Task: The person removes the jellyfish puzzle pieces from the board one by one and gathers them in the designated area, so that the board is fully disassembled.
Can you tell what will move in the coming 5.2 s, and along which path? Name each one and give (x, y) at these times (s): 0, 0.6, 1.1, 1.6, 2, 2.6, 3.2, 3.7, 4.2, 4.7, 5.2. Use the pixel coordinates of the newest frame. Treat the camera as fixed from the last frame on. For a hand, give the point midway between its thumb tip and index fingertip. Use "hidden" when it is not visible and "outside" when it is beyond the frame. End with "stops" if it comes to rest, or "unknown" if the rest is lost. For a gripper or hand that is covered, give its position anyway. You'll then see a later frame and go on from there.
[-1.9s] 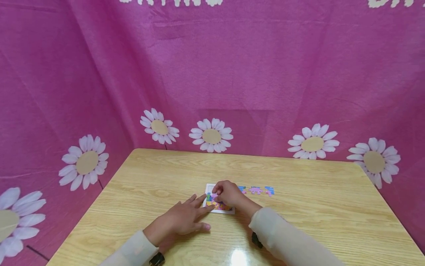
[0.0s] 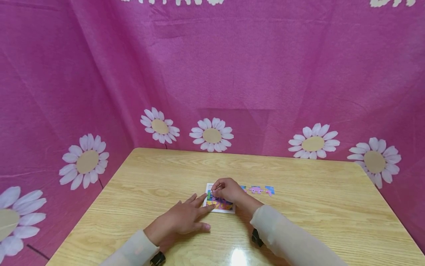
green and pink puzzle piece: (212, 194) (214, 193) (220, 193) (230, 193) (238, 195) (243, 200) stops
right hand: (215, 190) (217, 188) (223, 188) (233, 188) (240, 189) (245, 194) (246, 196) (246, 196) (245, 195) (238, 191) (229, 191)

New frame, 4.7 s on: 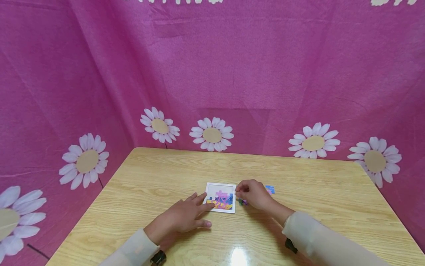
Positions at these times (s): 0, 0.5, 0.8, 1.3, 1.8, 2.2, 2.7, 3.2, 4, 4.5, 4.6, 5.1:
pink puzzle piece: (220, 197) (220, 197) (220, 197) (221, 196) (220, 196) (220, 195) (219, 195) (220, 194) (232, 192) (243, 194) (245, 194) (256, 197)
right hand: (238, 191) (229, 190) (225, 192) (225, 194) (225, 193) (225, 191) (222, 192) (224, 190) (235, 189) (246, 190) (249, 191) (259, 194)

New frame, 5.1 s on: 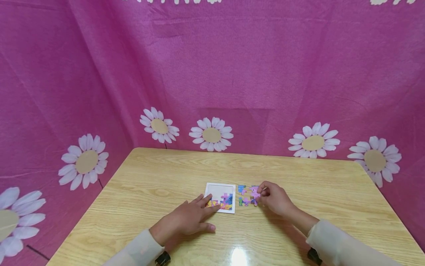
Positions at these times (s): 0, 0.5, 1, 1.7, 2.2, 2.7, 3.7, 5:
right hand: (259, 194) (261, 197) (260, 199) (259, 198) (255, 195) (244, 193) (233, 193) (228, 191)

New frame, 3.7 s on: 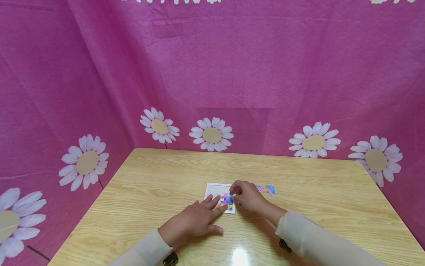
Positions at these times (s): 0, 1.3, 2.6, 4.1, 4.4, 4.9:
pink and blue puzzle piece: (228, 198) (228, 197) (235, 195) (269, 200) (273, 201) (274, 202)
right hand: (234, 193) (229, 191) (236, 189) (267, 193) (272, 195) (272, 197)

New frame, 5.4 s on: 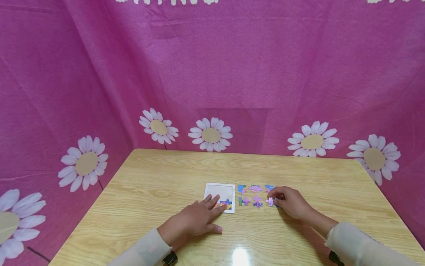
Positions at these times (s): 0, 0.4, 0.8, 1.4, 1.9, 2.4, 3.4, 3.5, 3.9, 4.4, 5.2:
right hand: (270, 198) (271, 199) (271, 199) (271, 196) (268, 193) (257, 190) (234, 191) (231, 191) (222, 193) (218, 197) (216, 202)

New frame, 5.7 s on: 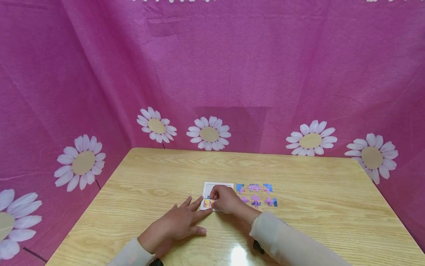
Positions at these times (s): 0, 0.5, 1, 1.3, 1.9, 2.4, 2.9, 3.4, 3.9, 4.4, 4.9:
yellow and orange puzzle piece: (208, 202) (208, 202) (208, 202) (208, 201) (209, 199) (213, 199) (222, 201) (231, 205) (238, 211) (242, 215) (242, 215)
right hand: (215, 201) (213, 199) (212, 197) (213, 196) (214, 194) (217, 192) (224, 193) (234, 198) (242, 203) (244, 207) (244, 209)

